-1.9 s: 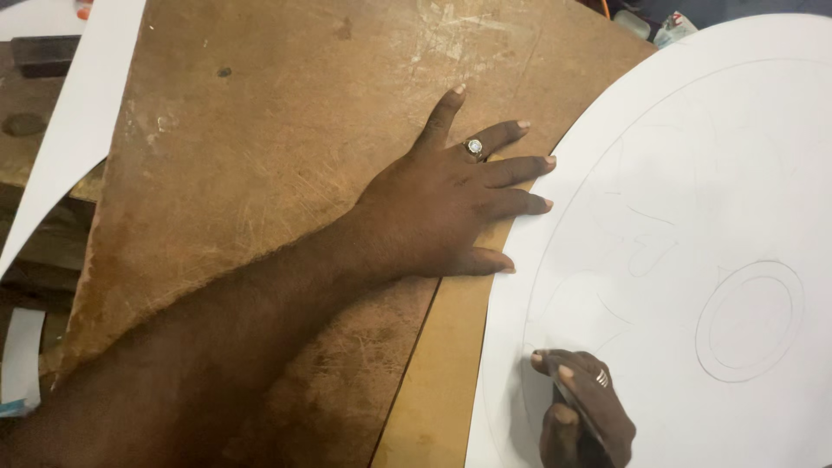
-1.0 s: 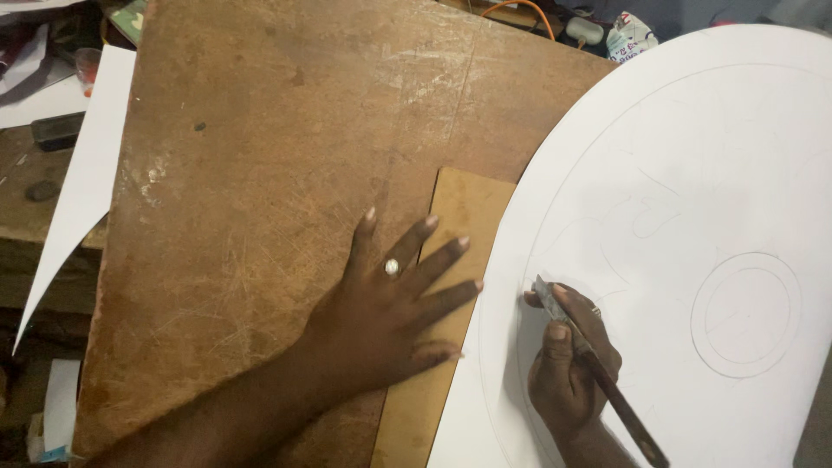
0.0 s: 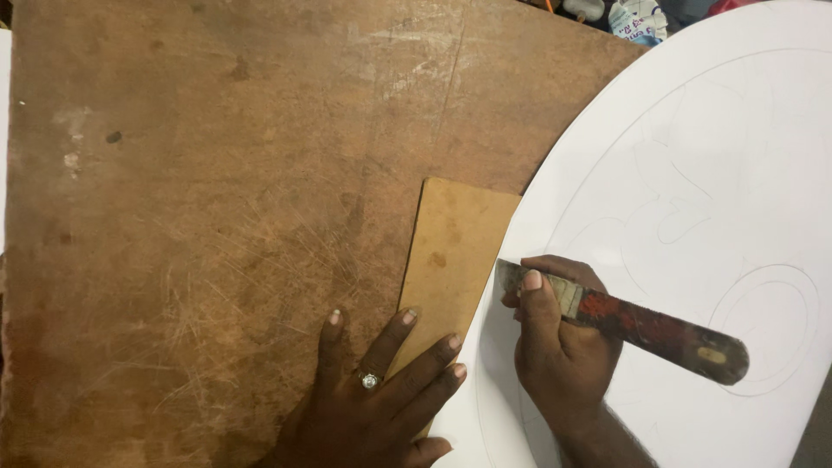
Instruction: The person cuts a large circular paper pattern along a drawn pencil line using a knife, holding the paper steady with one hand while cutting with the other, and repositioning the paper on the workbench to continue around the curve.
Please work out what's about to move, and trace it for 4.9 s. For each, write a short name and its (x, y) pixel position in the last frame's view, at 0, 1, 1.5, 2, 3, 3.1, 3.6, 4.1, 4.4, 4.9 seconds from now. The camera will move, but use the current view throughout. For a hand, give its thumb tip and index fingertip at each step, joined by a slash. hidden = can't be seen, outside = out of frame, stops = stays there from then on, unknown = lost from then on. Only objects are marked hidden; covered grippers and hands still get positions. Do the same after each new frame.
large round white paper pattern: (682, 241) (681, 241) (684, 238) (682, 234) (673, 239) (671, 239) (665, 242) (667, 247) (667, 251) (660, 254)
red-handled knife: (621, 319) (625, 311) (634, 303) (630, 302) (625, 312) (624, 313) (622, 320) (624, 329) (624, 334) (621, 344)
left hand: (449, 459)/(449, 376) (457, 465)/(455, 380) (462, 459)/(463, 376) (463, 451)/(465, 367) (464, 448)/(468, 359) (462, 449)/(469, 361) stops
right hand: (532, 278)/(514, 285) (529, 271)/(524, 287) (539, 267)/(528, 281) (533, 269)/(531, 281) (532, 281)/(521, 294) (534, 282)/(521, 293) (530, 289)/(518, 299) (530, 300)/(519, 308) (530, 304)/(517, 312) (524, 312)/(517, 328)

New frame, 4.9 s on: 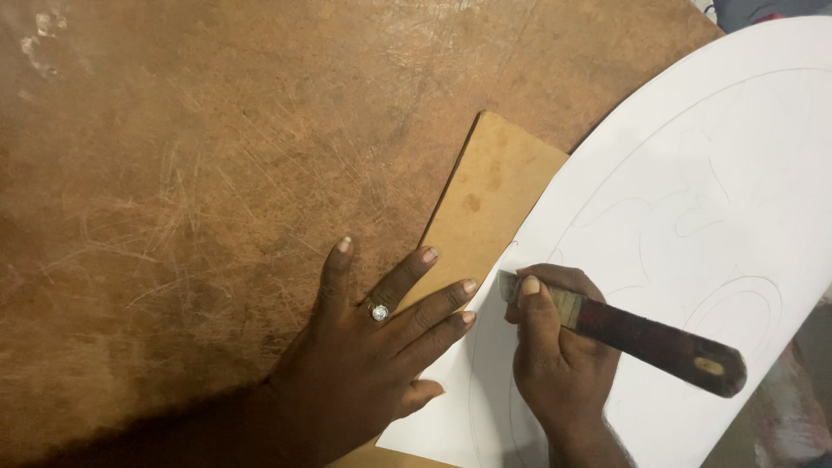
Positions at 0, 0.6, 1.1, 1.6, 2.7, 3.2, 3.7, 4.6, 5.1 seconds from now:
large round white paper pattern: (676, 254) (671, 258) (666, 262) (663, 265) (651, 272) (649, 272) (649, 276) (652, 274) (738, 251)
red-handled knife: (621, 330) (619, 340) (614, 354) (608, 368) (593, 391) (589, 398) (581, 399) (570, 404) (488, 327)
left hand: (435, 407)/(465, 321) (436, 410)/(465, 324) (439, 408)/(468, 321) (436, 410)/(465, 321) (434, 411)/(460, 322) (429, 412)/(459, 320) (429, 412)/(458, 320) (429, 412)/(458, 320) (441, 337)/(458, 296)
right hand: (531, 283)/(516, 298) (529, 294)/(513, 303) (527, 306)/(513, 305) (522, 319)/(509, 315) (510, 344)/(498, 341) (506, 353)/(492, 349) (503, 359)/(489, 357) (501, 377)/(491, 372) (493, 312)/(489, 302)

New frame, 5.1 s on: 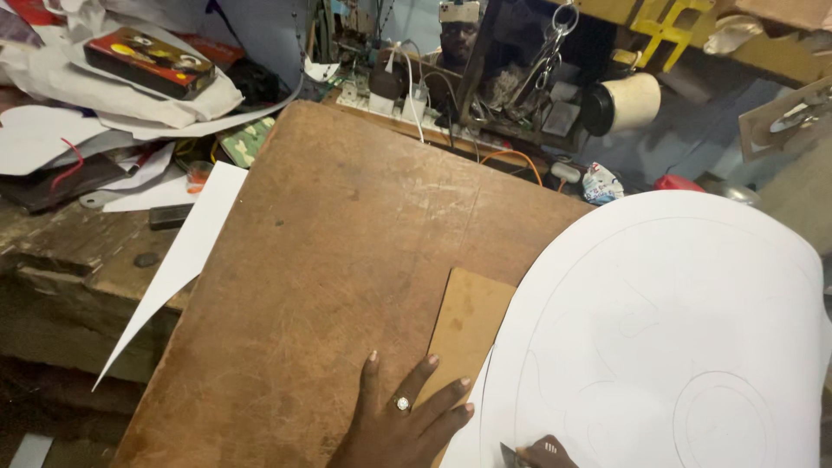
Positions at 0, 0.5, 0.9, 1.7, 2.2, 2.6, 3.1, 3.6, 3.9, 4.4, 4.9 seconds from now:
large round white paper pattern: (663, 344) (653, 335) (621, 335) (592, 328) (582, 327) (584, 330) (580, 333) (581, 334) (581, 336) (575, 339) (573, 343)
red-handled knife: (517, 459) (584, 409) (593, 404) (590, 398) (594, 393) (594, 396) (590, 404) (589, 414) (588, 421) (588, 436) (583, 450)
left hand: (457, 448)/(465, 407) (466, 392)/(467, 335) (468, 393)/(469, 337) (457, 387)/(468, 339) (461, 389)/(469, 335) (466, 387)/(471, 335) (467, 385)/(473, 334) (469, 387)/(471, 337) (464, 391)/(471, 338) stops
right hand: (520, 441)/(515, 431) (529, 373)/(522, 361) (526, 370)/(516, 371) (516, 366)/(507, 369) (517, 362)/(509, 367) (519, 365)/(511, 370) (514, 375)/(507, 381) (514, 384)/(508, 390) (514, 393)/(506, 397) (514, 404)/(507, 409) (510, 416)/(503, 419)

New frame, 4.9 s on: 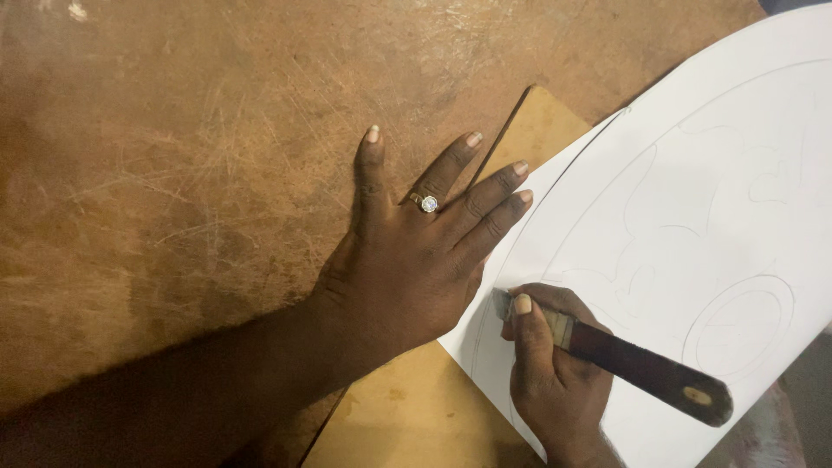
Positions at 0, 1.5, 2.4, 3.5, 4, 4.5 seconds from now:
large round white paper pattern: (676, 241) (672, 245) (671, 249) (665, 253) (668, 248) (676, 263)
red-handled knife: (611, 355) (592, 387) (579, 414) (569, 435) stops
left hand: (480, 265)/(508, 200) (499, 292)/(510, 203) (497, 292)/(511, 197) stops
right hand: (527, 300)/(513, 298) (509, 338)/(497, 336) (501, 363)/(490, 358) (490, 383)/(481, 379) (487, 389)/(481, 385) (497, 403)/(486, 393)

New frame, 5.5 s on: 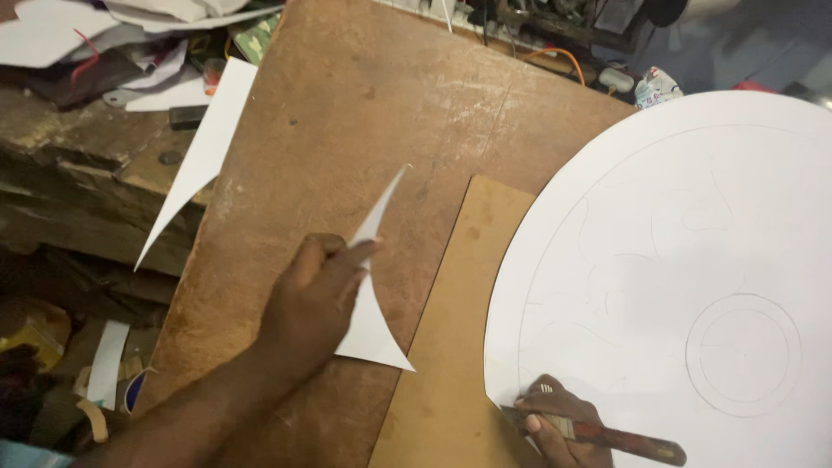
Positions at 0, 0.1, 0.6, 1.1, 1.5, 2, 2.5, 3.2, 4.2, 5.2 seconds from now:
large round white paper pattern: (676, 286) (676, 286) (676, 286) (676, 286) (664, 327) (609, 356) (617, 351) (615, 360) (625, 373) (615, 377)
red-handled knife: (594, 434) (588, 431) (594, 433) (601, 435) (559, 448) outside (433, 444) (446, 446) (464, 432) (470, 436)
curved triangular white paper offcut: (367, 306) (317, 242) outside hidden hidden hidden hidden hidden hidden hidden
left hand: (366, 281)/(373, 244) (301, 209)/(282, 159) outside (398, 289)/(403, 272) (411, 363)/(417, 350) (335, 399)/(345, 368) (356, 413)/(364, 380) (360, 453)/(368, 424) (361, 444)/(369, 437) (369, 377)/(372, 366)
right hand: (532, 419)/(520, 408) (531, 408)/(522, 396) (523, 373)/(515, 362) (538, 418)/(522, 403) (497, 426)/(489, 410) outside (385, 451)/(381, 448) (403, 456)/(391, 449) (439, 434)/(415, 431) (446, 437)/(423, 431)

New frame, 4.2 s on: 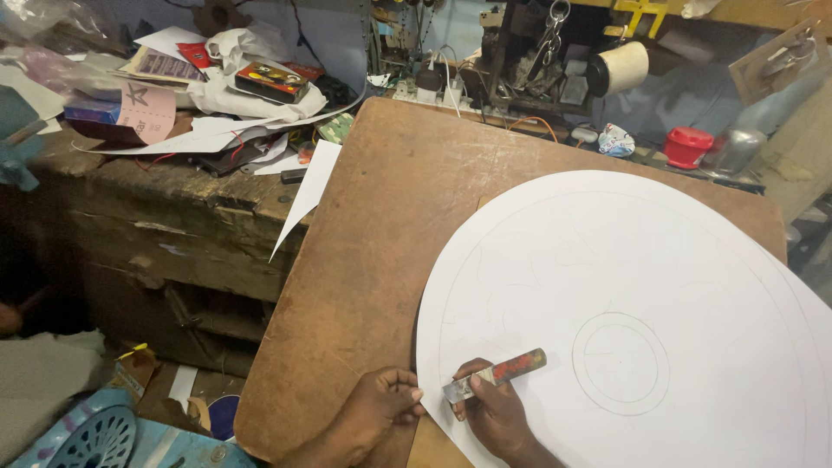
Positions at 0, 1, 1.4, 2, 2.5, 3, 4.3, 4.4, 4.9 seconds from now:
large round white paper pattern: (618, 331) (608, 337) (611, 337) (612, 332) (607, 339) (603, 341) (615, 335) stops
left hand: (418, 389)/(423, 390) (421, 336)/(421, 332) (430, 286)/(431, 292) (453, 240)/(456, 260) (423, 311)/(426, 326) (419, 375)/(424, 382) (424, 302)/(430, 310) (428, 291)/(433, 300) (459, 242)/(462, 251)

